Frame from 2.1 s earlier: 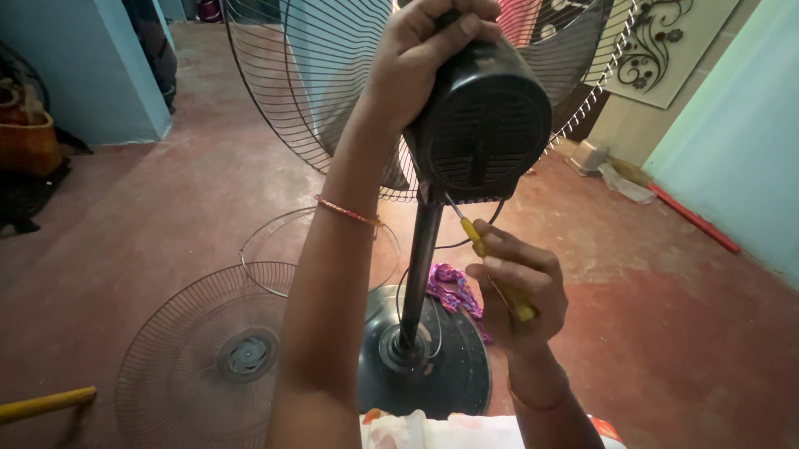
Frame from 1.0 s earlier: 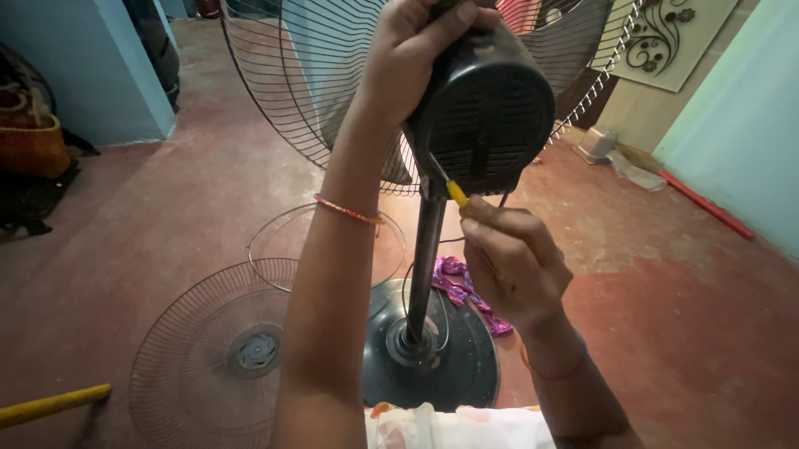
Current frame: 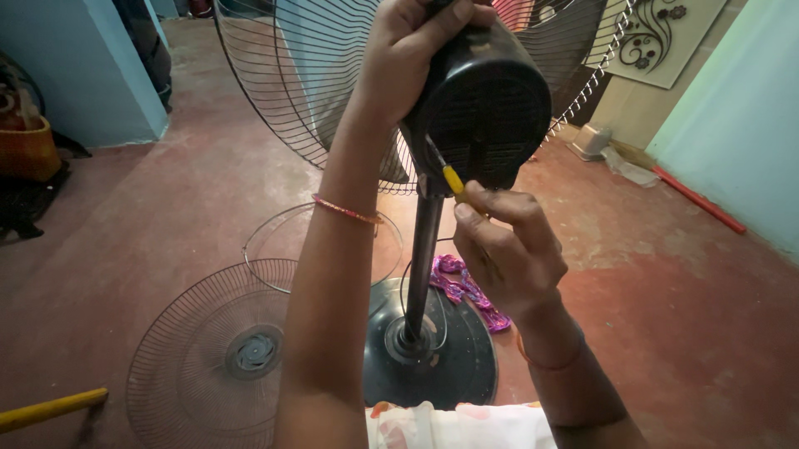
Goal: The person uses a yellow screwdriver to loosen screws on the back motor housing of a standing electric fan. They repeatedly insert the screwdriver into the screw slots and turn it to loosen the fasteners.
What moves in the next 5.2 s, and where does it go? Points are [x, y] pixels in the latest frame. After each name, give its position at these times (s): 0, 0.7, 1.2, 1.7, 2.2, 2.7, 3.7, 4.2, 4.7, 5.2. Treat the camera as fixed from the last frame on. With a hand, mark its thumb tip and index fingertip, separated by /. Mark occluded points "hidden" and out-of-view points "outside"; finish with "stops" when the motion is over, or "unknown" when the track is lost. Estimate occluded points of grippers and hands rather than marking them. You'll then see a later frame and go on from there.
yellow screwdriver: [466, 202] [471, 188] [461, 194] [499, 164] [605, 143] [540, 237] [566, 246] [545, 272] [552, 324] [565, 336]
left hand: [464, 5]/[478, 11] [467, 4]/outside [465, 4]/outside [470, 6]/outside [472, 10]/[483, 7] [474, 10]/[487, 4] [481, 9]/[490, 6] [480, 13]/[493, 9] [467, 22]/outside [479, 213]/[459, 177]
right hand: [452, 213]/[460, 212] [458, 195]/[464, 199] [443, 206]/[451, 204] [487, 170]/[503, 158] [594, 146]/[611, 139] [538, 236]/[545, 229] [573, 245]/[581, 240] [546, 278]/[563, 274] [560, 329]/[569, 319] [573, 341]/[582, 331]

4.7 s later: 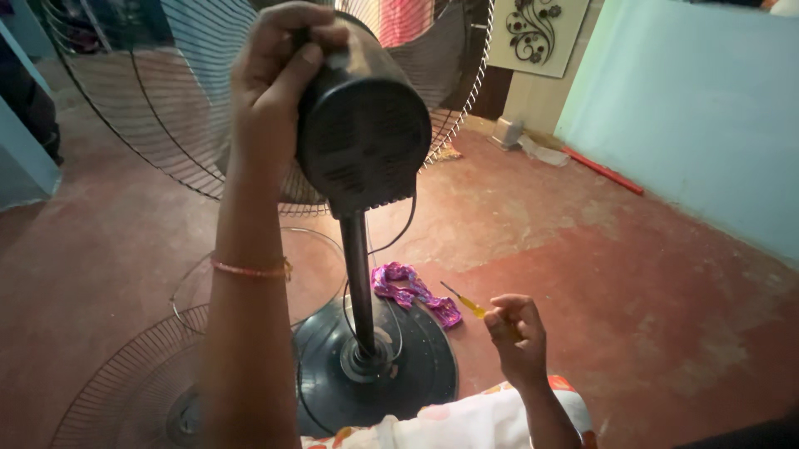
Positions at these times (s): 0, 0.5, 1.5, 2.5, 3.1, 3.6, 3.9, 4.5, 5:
yellow screwdriver: [482, 313] [497, 321] [500, 323] [460, 258] [447, 220] [444, 210] [446, 202] [441, 223] [428, 235]
left hand: [313, 47]/[317, 23] [369, 227]/[341, 196] [391, 210]/[392, 183] [342, 89]/[333, 56] [342, 79]/[354, 55] [335, 84]/[349, 62] stops
right hand: [489, 316]/[496, 304] [504, 324]/[511, 313] [504, 328]/[514, 318] [474, 274]/[476, 260] [461, 237]/[463, 233] [464, 220]/[457, 223] [475, 212]/[459, 208] [444, 237]/[458, 218] [432, 251]/[448, 242]

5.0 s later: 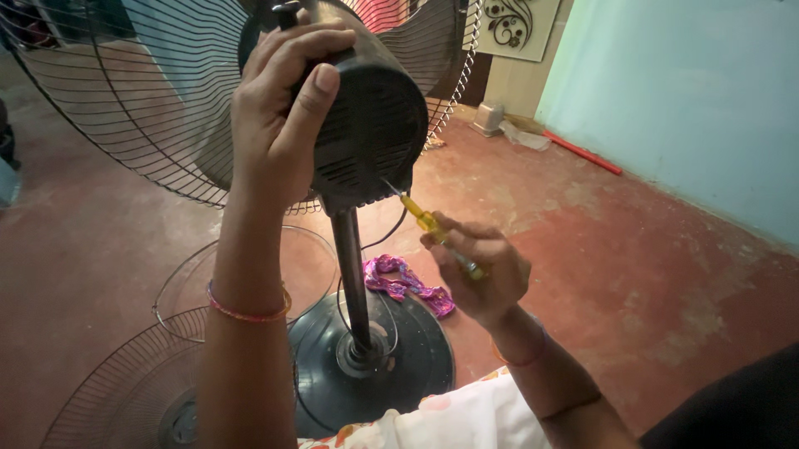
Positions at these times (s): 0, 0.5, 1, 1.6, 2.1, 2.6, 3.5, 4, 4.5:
yellow screwdriver: [433, 229] [453, 204] [445, 214] [457, 224] [461, 194] [452, 164] [443, 162] [429, 211] [432, 194]
right hand: [438, 246]/[455, 236] [478, 210]/[481, 204] [453, 224]/[473, 216] [437, 217]/[449, 202] [447, 198]/[456, 177] [429, 169]/[436, 156] [461, 145]/[432, 158] [409, 207]/[422, 197] [426, 190]/[422, 180]

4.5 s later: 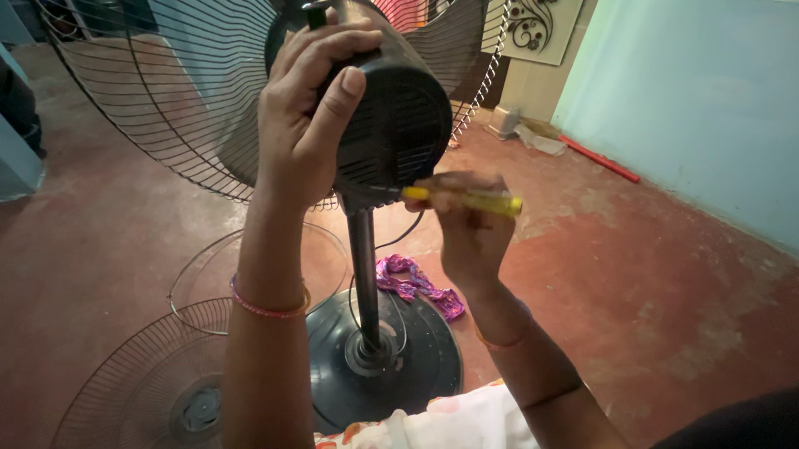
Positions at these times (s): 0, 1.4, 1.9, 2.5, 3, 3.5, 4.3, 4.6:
yellow screwdriver: [449, 197] [439, 219] [415, 224] [427, 206] [467, 198] [442, 213] [442, 210] [438, 207]
left hand: [358, 73]/[368, 46] [338, 71]/[369, 45] [334, 70]/[372, 48] [332, 66]/[367, 47] [319, 63]/[365, 47] [317, 65]/[370, 41] [309, 70]/[369, 42] [310, 66]/[368, 40]
right hand: [443, 193]/[440, 183] [427, 216]/[440, 202] [397, 221]/[414, 207] [421, 206]/[432, 187] [456, 191]/[473, 181] [424, 202]/[445, 192] [432, 209]/[446, 196] [421, 202]/[437, 191]

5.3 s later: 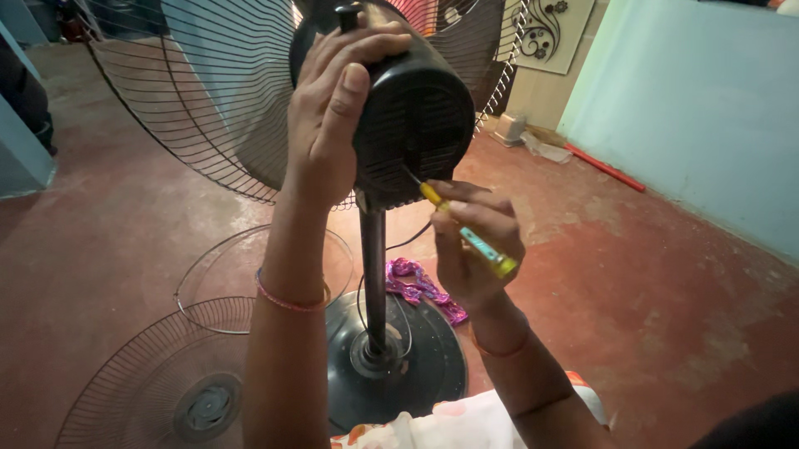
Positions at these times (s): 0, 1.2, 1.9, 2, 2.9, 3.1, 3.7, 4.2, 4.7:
yellow screwdriver: [456, 222] [459, 215] [455, 225] [453, 225] [441, 228] [417, 236] [492, 222] [503, 212] [499, 275]
left hand: [350, 70]/[399, 45] [354, 69]/[402, 41] [355, 71]/[403, 43] [355, 72]/[403, 44] [355, 73]/[406, 44] [351, 73]/[405, 44] [348, 75]/[401, 46] [357, 73]/[405, 45] [362, 90]/[402, 52]
right hand: [436, 213]/[456, 204] [444, 209]/[466, 200] [435, 217]/[468, 221] [434, 218]/[465, 223] [419, 218]/[440, 226] [393, 230]/[425, 233] [479, 209]/[504, 219] [484, 197]/[509, 207] [481, 273]/[505, 268]

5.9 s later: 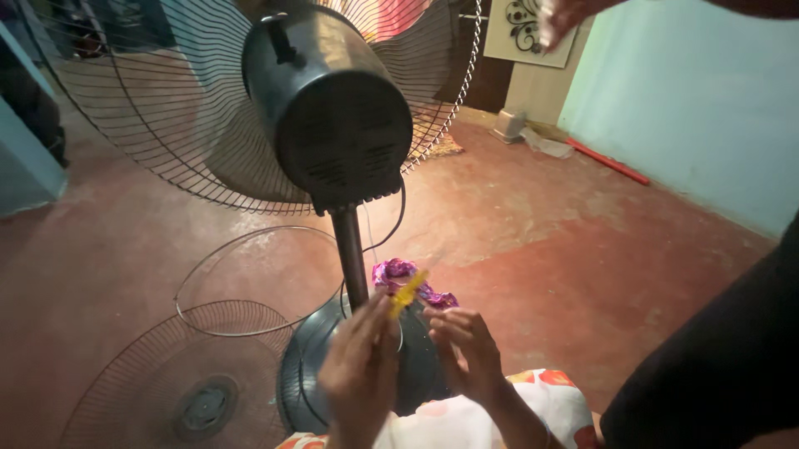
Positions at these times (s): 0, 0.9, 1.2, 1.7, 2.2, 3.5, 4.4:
yellow screwdriver: [401, 301] [340, 242] [343, 236] [358, 239] [357, 221] [322, 231] [340, 210]
left hand: [391, 321]/[380, 294] [341, 252]/[323, 244] [349, 246]/[325, 229] [361, 249]/[343, 238] [363, 229]/[332, 220] [328, 227]/[289, 235] [347, 218]/[319, 209]
right hand: [437, 332]/[436, 324] [475, 317]/[472, 310] [474, 319]/[471, 311] [471, 320]/[469, 314] [469, 321]/[466, 314] [466, 323]/[464, 317] [465, 327]/[462, 319]

